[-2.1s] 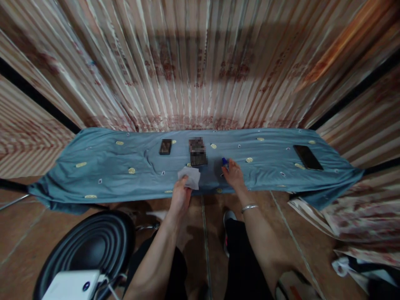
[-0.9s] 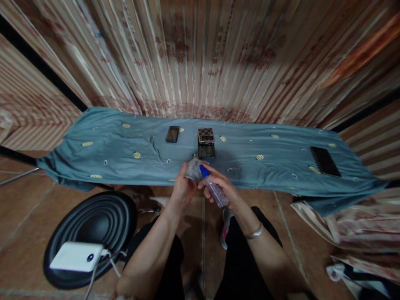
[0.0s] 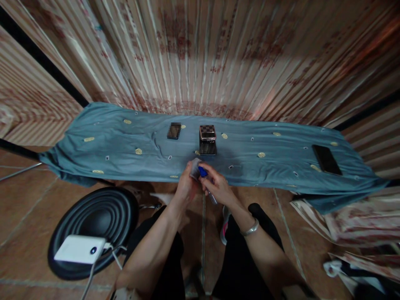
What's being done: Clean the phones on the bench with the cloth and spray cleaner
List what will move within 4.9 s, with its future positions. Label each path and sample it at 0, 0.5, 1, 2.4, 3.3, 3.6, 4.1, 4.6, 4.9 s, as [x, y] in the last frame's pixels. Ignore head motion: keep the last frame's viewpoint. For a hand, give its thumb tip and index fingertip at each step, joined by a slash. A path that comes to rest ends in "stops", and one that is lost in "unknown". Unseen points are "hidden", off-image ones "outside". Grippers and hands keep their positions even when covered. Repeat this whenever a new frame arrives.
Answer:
light gray cleaning cloth: [195, 169] [196, 168] [196, 169] [205, 184] [232, 188] [224, 191] [208, 175] [187, 192] [180, 189]
clear spray bottle with blue top: [208, 183] [231, 159] [230, 155] stops
small black phone: [174, 131] [174, 131] [174, 131] hidden [214, 193] [208, 195] [200, 190] [186, 183] [182, 179]
left hand: [191, 162]/[201, 163] [189, 160]/[193, 158] [191, 161]/[195, 158] unknown
right hand: [201, 179]/[198, 165] [227, 162]/[232, 148] [212, 155]/[205, 156] [214, 180]/[215, 178] [227, 181]/[226, 178] [221, 183]/[219, 181] [206, 184]/[203, 174] [181, 213]/[179, 193] [183, 200]/[175, 184]

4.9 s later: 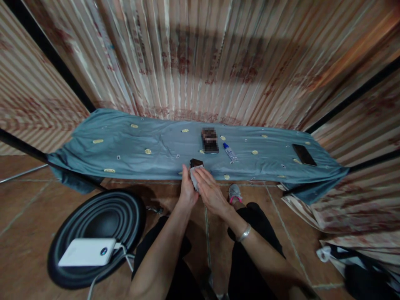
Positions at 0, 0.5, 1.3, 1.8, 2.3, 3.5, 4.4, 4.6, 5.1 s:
light gray cleaning cloth: [196, 177] [187, 166] [202, 157] [201, 162] [212, 160] [223, 169] [199, 168] [197, 169] [208, 163]
small black phone: [196, 169] [187, 165] [203, 168] [202, 162] [211, 166] [218, 170] [200, 161] [198, 161] [207, 168]
left hand: [185, 163]/[201, 167] [180, 162]/[190, 157] [199, 165]/[202, 160] [193, 160]/[199, 158] [208, 165]/[209, 159] [214, 167]/[215, 164] [188, 157]/[200, 157] [186, 158]/[198, 159] [205, 162]/[208, 161]
right hand: [199, 186]/[191, 172] [191, 171]/[187, 157] [205, 162]/[202, 151] [202, 172]/[201, 155] [213, 165]/[212, 155] [220, 162]/[216, 160] [201, 180]/[196, 165] [200, 181]/[193, 167] [211, 167]/[207, 154]

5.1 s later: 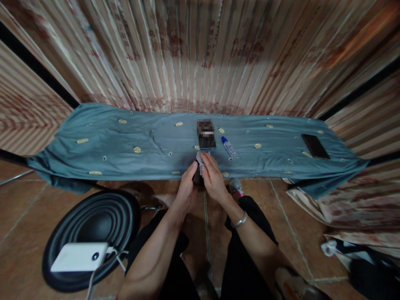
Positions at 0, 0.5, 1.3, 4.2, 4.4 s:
light gray cleaning cloth: [201, 163] [204, 162] [193, 169] [210, 167] [209, 166]
small black phone: [198, 171] [197, 168] [187, 165] [215, 180] [214, 181]
left hand: [197, 162]/[202, 160] [194, 161]/[199, 159] [181, 161]/[188, 160] [220, 186]/[215, 169] [213, 182]/[216, 172]
right hand: [203, 168]/[199, 153] [206, 166]/[208, 151] [199, 175]/[195, 160] [211, 163]/[215, 171] [213, 161]/[215, 170]

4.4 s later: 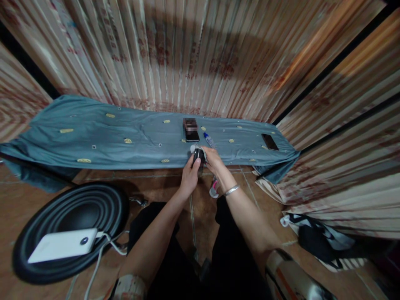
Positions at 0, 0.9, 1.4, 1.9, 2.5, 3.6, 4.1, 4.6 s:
light gray cleaning cloth: [194, 149] [191, 163] [192, 157] [194, 159] [197, 162] [187, 167] [192, 158] [190, 160]
small black phone: [199, 159] [192, 159] [189, 159] [190, 160] [191, 160] [186, 162] [189, 168] [189, 170]
right hand: [198, 146]/[199, 152] [193, 167]/[195, 157] [193, 161]/[193, 148] [194, 163]/[196, 152] [198, 166]/[200, 154] [190, 173]/[186, 160] [196, 162]/[190, 150] [195, 169]/[188, 156]

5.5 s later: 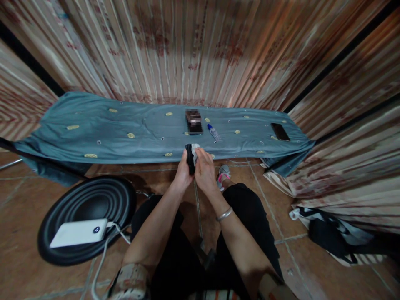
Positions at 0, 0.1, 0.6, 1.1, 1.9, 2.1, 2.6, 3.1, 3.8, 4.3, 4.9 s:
light gray cleaning cloth: [195, 152] [195, 151] [193, 152] [192, 159] [190, 160] [187, 160] [192, 158] [200, 163] [196, 154] [195, 151] [194, 161]
small black phone: [191, 158] [190, 158] [188, 157] [187, 155] [186, 152] [184, 153] [188, 154] [191, 155] [193, 157] [194, 160] [191, 157]
left hand: [185, 150]/[195, 150] [186, 150]/[195, 149] [181, 149]/[192, 148] [180, 147]/[190, 150] [181, 146]/[188, 151] [179, 147]/[186, 152] [182, 148]/[192, 151] [182, 146]/[191, 149] [189, 147]/[197, 151] [193, 149]/[192, 153] [189, 146]/[195, 151]
right hand: [199, 160]/[193, 148] [197, 161]/[192, 149] [197, 159]/[192, 149] [193, 168]/[188, 158] [196, 167]/[189, 156] [193, 166]/[187, 156] [197, 166]/[190, 157] [205, 165]/[199, 157] [202, 163]/[193, 153] [199, 159]/[190, 150] [199, 171]/[191, 155]

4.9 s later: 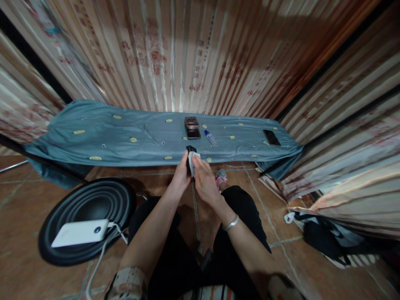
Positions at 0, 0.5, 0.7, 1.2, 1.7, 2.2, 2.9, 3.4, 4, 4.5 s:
light gray cleaning cloth: [193, 162] [197, 155] [194, 154] [191, 161] [189, 164] [194, 164] [199, 171] [211, 160] [205, 154] [198, 159]
small black phone: [190, 159] [192, 161] [188, 159] [184, 159] [184, 159] [184, 160] [195, 162] [204, 166] [200, 165] [195, 167]
left hand: [188, 149]/[193, 154] [188, 149]/[195, 152] [182, 149]/[190, 149] [176, 152]/[187, 151] [179, 156]/[190, 155] [176, 153]/[187, 152] [197, 153]/[193, 157] [200, 161]/[199, 157] [195, 158]/[201, 156] [185, 153]/[198, 156]
right hand: [197, 171]/[190, 156] [200, 153]/[195, 145] [198, 157]/[194, 147] [195, 166]/[190, 155] [189, 172]/[184, 164] [197, 171]/[192, 165] [200, 167]/[198, 160] [211, 155]/[207, 154] [208, 158]/[202, 151] [202, 166]/[194, 156]

